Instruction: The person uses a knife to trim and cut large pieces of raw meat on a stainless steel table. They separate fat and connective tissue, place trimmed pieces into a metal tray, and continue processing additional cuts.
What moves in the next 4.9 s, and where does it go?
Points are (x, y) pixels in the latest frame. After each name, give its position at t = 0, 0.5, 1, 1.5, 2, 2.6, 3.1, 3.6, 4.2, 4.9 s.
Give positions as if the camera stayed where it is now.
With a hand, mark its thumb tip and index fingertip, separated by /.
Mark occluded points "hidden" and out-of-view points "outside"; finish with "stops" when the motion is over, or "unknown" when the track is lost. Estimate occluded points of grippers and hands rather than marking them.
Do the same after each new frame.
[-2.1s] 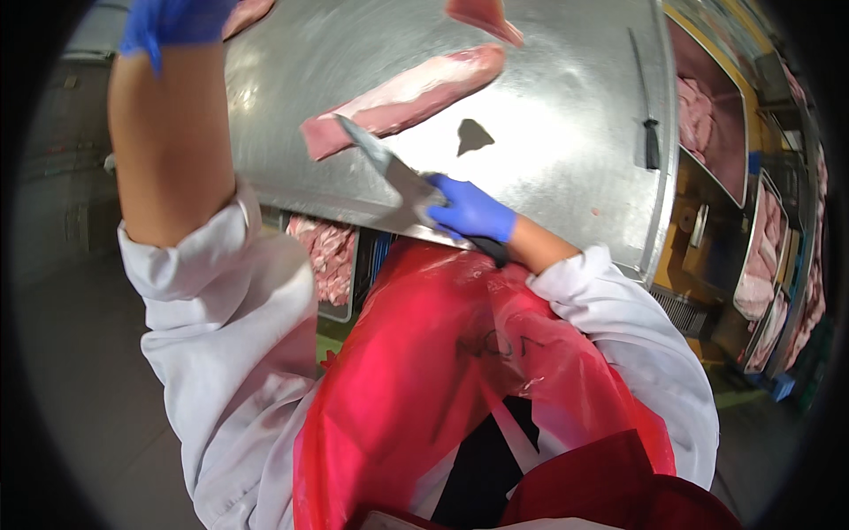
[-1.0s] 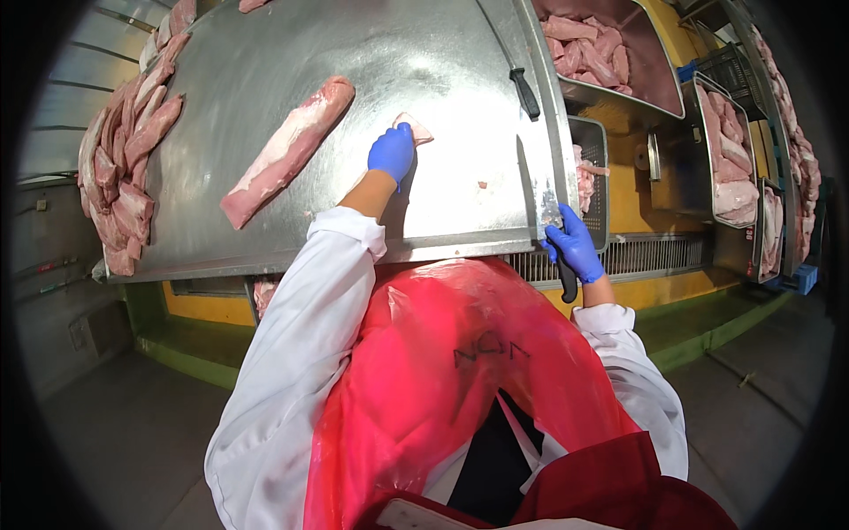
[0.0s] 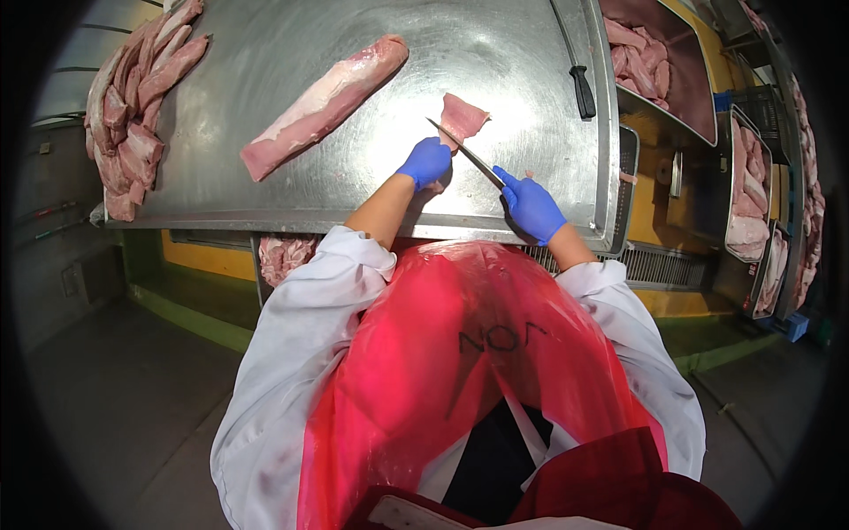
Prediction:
black-handled butcher knife: (488, 172) (486, 154) (552, 166) (555, 190) (586, 253) (431, 99) (397, 115) (383, 104) (427, 93) (363, 74)
pork loin with white membrane: (324, 106) (324, 106) (324, 106) (324, 106) (324, 106) (324, 106) (324, 110) (334, 110) (325, 98) (339, 97)
small fatty meat offcut: (454, 130) (434, 142) (404, 142) (444, 96) (672, 172) hidden hidden hidden hidden hidden
small lean meat piece: hidden (476, 126) (531, 127) (538, 164) (538, 164) (281, 204) hidden hidden hidden hidden
left hand: (449, 148)/(450, 159) (414, 147)/(410, 148) (389, 155)/(377, 157) (451, 104)/(471, 106) (601, 116)/(601, 91) (293, 204)/(284, 195) (249, 215)/(235, 206) (315, 109)/(309, 105) (370, 67)/(366, 66) (358, 57)/(346, 64)
right hand: (506, 189)/(497, 169) (507, 177)/(499, 148) (557, 191)/(558, 164) (573, 206)/(553, 201) (591, 259)/(581, 249) (438, 114)/(454, 74) (396, 127)/(414, 94) (381, 124)/(401, 93) (417, 107)/(445, 77) (355, 97)/(375, 63)

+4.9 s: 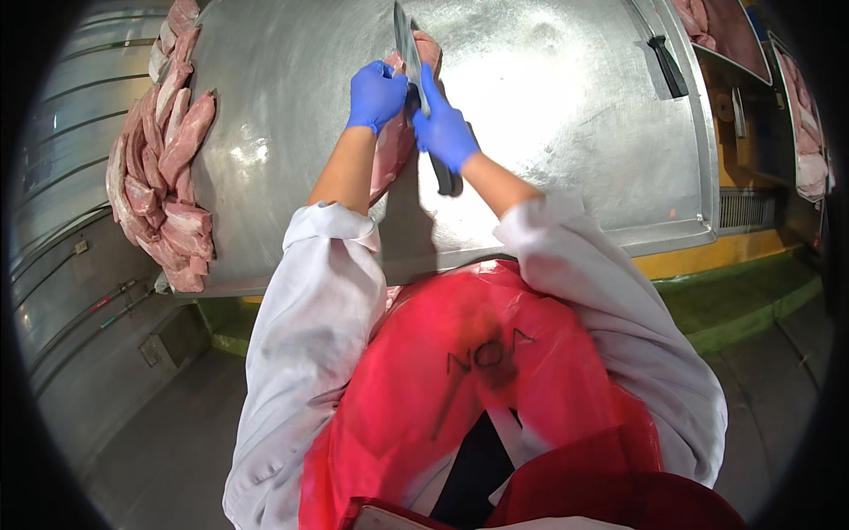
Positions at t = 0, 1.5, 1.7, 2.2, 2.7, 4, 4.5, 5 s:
black-handled butcher knife: (419, 93) (400, 165) (395, 132) (388, 197) (366, 174) (445, 198) (604, 176) (417, 89)
pork loin with white membrane: (395, 122) (370, 151) (367, 158) (349, 176) (333, 186) (373, 154) (373, 154) (387, 159)
strip of white membrane and fat: (395, 64) (364, 115) (366, 118) (342, 146) (325, 168) hidden hidden hidden
left hand: (402, 73)/(390, 84) (357, 74)/(363, 81) (365, 68)/(372, 74) (336, 69)/(345, 77) (308, 66)/(316, 78) unknown
right hand: (420, 124)/(427, 76) (394, 168)/(396, 118) (391, 145)/(393, 97) (389, 195)/(387, 147) (372, 194)/(369, 151) (460, 215)/(434, 157) (590, 178)/(598, 133) (422, 99)/(409, 54)

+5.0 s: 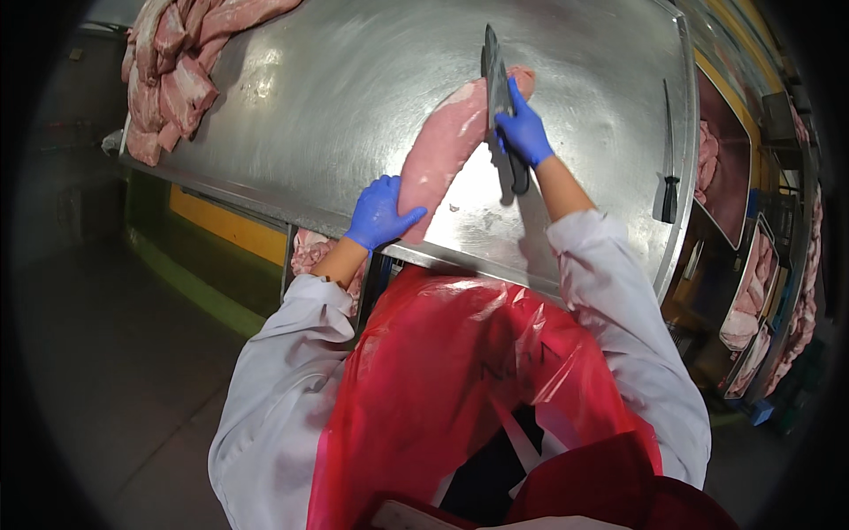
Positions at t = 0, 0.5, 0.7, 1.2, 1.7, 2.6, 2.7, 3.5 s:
black-handled butcher knife: (500, 109) (519, 224) (538, 149) (512, 202) (493, 105) (431, 173) (429, 175) (489, 195)
thin sliver of fat: hidden hidden hidden (451, 104) (453, 98) (407, 115) (401, 121) hidden
left hand: (421, 206)/(396, 186) (406, 107)/(393, 97) (462, 95)/(455, 92) (444, 97)/(444, 100) (456, 102)/(455, 100) (396, 112)/(396, 109) (387, 118)/(387, 113) (422, 184)/(403, 156)
right hand: (501, 118)/(513, 81) (530, 244)/(532, 189) (535, 172)/(552, 125) (517, 207)/(513, 166) (493, 112)/(502, 76) (447, 190)/(436, 150) (440, 190)/(428, 150) (499, 206)/(480, 164)

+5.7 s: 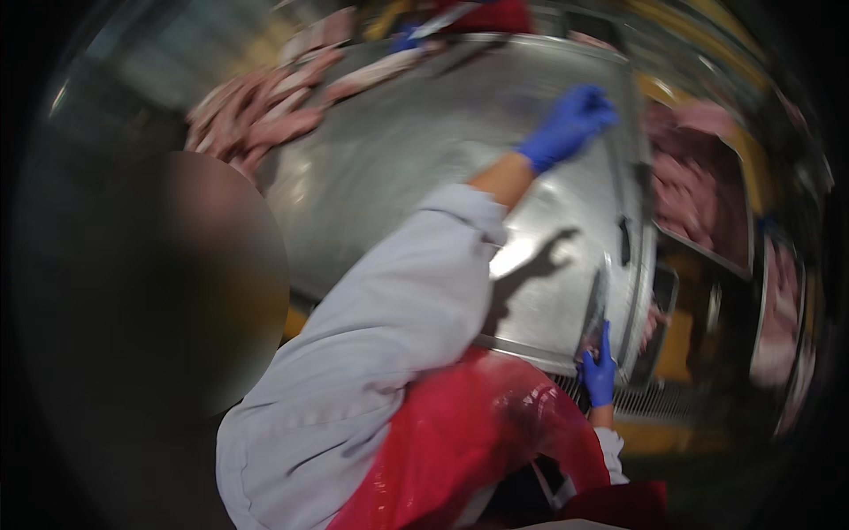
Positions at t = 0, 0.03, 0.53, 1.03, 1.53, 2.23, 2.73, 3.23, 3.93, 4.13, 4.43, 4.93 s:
black-handled butcher knife: (593, 331) (590, 323) (501, 279) (477, 257) (467, 249) (488, 286) (469, 263) (470, 264) (507, 287) (525, 294) (553, 304) (576, 324)
long pork loin with fat side: hidden hidden (225, 192) (225, 189) (225, 186) (224, 187) (222, 191) (220, 198) (285, 207) (350, 219) (414, 226) (466, 227)
left hand: (611, 115)/(605, 92) (601, 128)/(595, 103) (313, 219)/(302, 214) (245, 213)/(231, 219) (242, 203)/(241, 206) (235, 209)/(231, 207) (241, 218)/(235, 220) (240, 230)/(236, 234) (375, 252)/(375, 231) (337, 262)/(321, 232) (400, 297)/(388, 260) (464, 292)/(460, 283)
right hand: (585, 356)/(606, 324) (583, 349)/(603, 317) (510, 301)/(512, 267) (479, 280)/(487, 247) (470, 270)/(475, 237) (485, 306)/(499, 274) (471, 287)/(480, 255) (472, 289)/(482, 256) (507, 312)/(520, 281) (522, 315)/(538, 286) (552, 325)/(568, 295) (573, 341)/(593, 314)

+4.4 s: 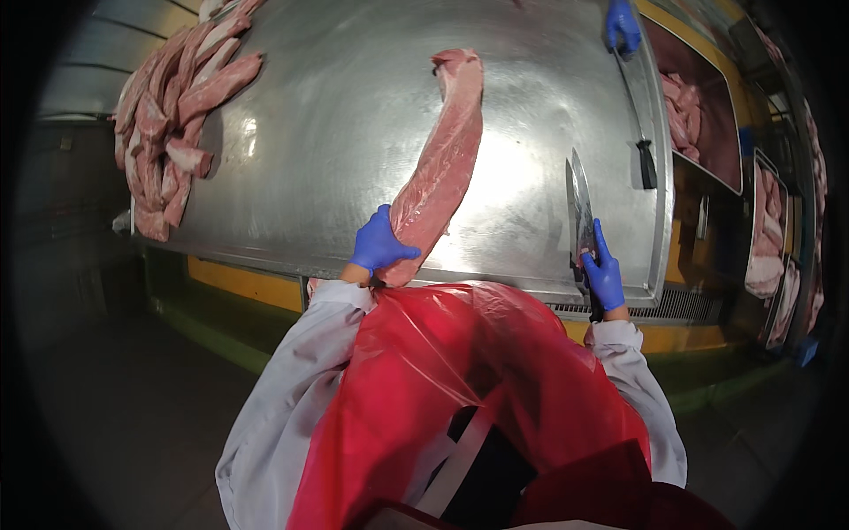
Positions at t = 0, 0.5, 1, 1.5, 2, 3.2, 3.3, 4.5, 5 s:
black-handled butcher knife: (585, 232) (607, 249) (601, 233) (549, 86) (538, 128) (482, 227) (463, 283) (635, 258) (604, 200)
long pork loin with fat side: (440, 170) (503, 166) (501, 160) (513, 154) (503, 156) (471, 161) (464, 163) (486, 163) (514, 145)
left hand: (414, 248)/(388, 208) (493, 232)/(487, 222) (515, 99)/(508, 60) (521, 98)/(522, 70) (513, 126)/(510, 88) (483, 147)/(474, 108) (480, 145)/(470, 107) (505, 152)/(496, 112) (529, 92)/(521, 93)
right hand: (586, 254)/(599, 222) (606, 267)/(621, 238) (598, 244)/(607, 223) (546, 82)/(554, 60) (537, 129)/(545, 103) (479, 232)/(496, 197) (465, 287)/(480, 246) (632, 277)/(649, 241) (601, 212)/(617, 178)

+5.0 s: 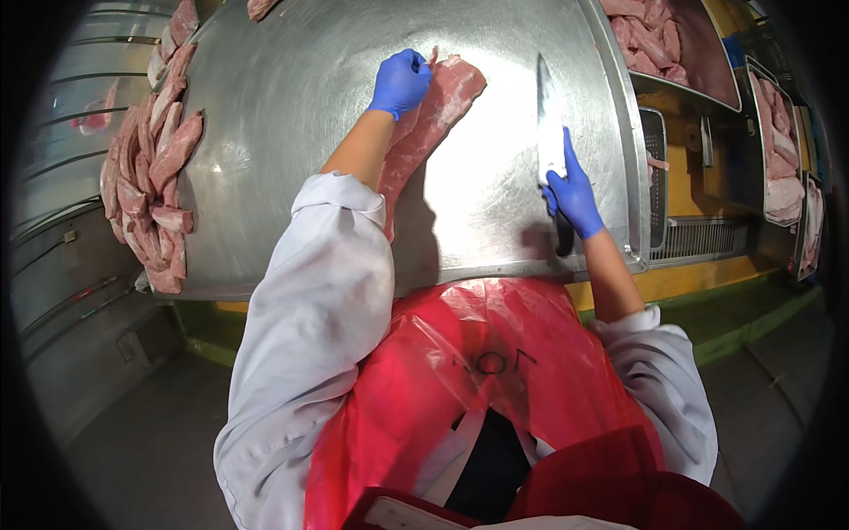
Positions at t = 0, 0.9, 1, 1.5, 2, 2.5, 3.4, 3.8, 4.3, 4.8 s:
black-handled butcher knife: (552, 159) (456, 191) (480, 218) (392, 140) (381, 174) (414, 238) (363, 237) (360, 238) (344, 271) (331, 309)
long pork loin with fat side: (414, 135) (385, 169) (385, 169) (380, 177) stops
long ragged meat strip: (432, 61) (353, 101) (304, 122) (359, 156) (359, 165) (336, 176) (271, 244) (250, 284) (228, 331) (176, 385)
left hand: (427, 66)/(422, 69) (312, 54)/(317, 59) (259, 94)/(264, 100) (358, 166)/(353, 159) (349, 166)/(346, 159) (331, 167)/(326, 161) (247, 246)/(246, 238) (231, 294)/(229, 291) (213, 337)/(209, 329) (159, 431)/(151, 413)
right hand: (549, 174)/(563, 129) (457, 194)/(435, 159) (489, 217)/(466, 177) (390, 149)/(389, 108) (394, 185)/(375, 148) (408, 228)/(383, 192) (367, 244)/(357, 211) (365, 250)/(353, 211) (352, 279)/(335, 248) (334, 311)/(313, 284)

